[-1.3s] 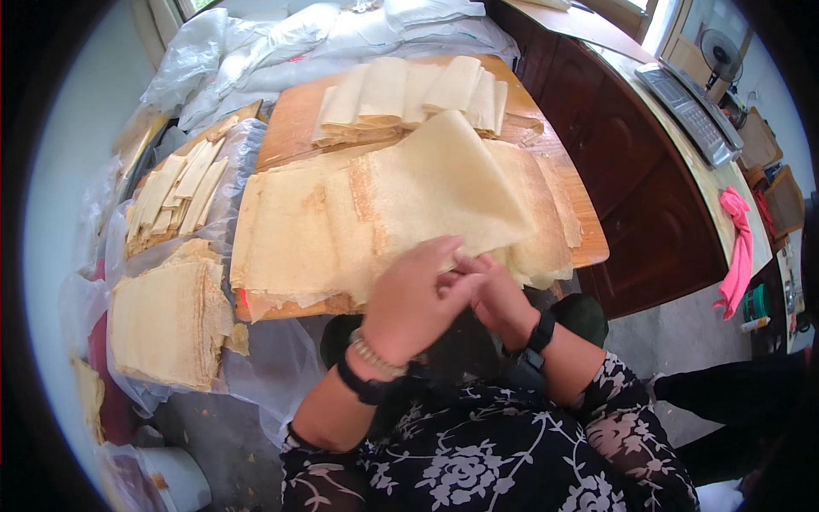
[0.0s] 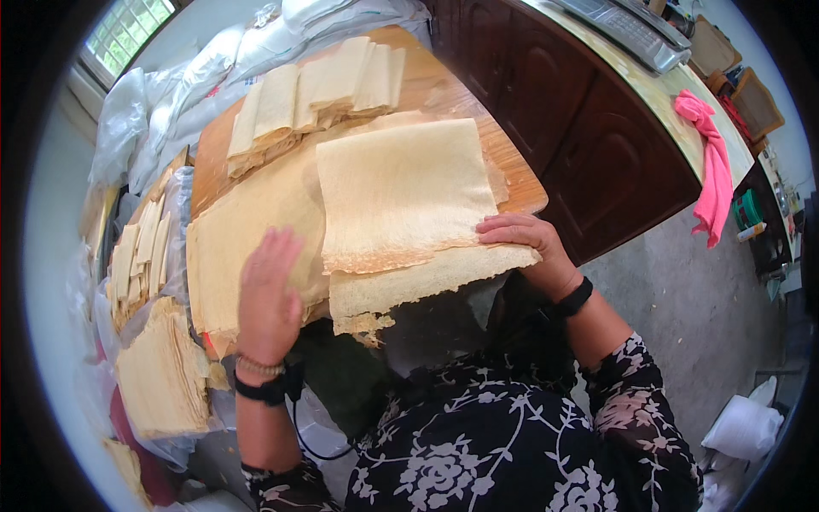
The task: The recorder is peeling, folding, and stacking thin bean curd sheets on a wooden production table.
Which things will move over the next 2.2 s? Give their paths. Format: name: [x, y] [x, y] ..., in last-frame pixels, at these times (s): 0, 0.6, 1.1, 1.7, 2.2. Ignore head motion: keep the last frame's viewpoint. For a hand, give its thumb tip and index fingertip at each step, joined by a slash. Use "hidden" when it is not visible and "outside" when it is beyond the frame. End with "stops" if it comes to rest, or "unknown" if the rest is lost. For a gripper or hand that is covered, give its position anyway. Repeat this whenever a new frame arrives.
left hand: [303, 277]/[303, 243] [358, 245]/[361, 249] [365, 229]/[353, 229] [352, 247]/[350, 242] [341, 204]/[340, 225]
right hand: [496, 257]/[485, 240] [479, 206]/[478, 205] [464, 233]/[449, 198] [482, 186]/[478, 187] [407, 207]/[399, 173]

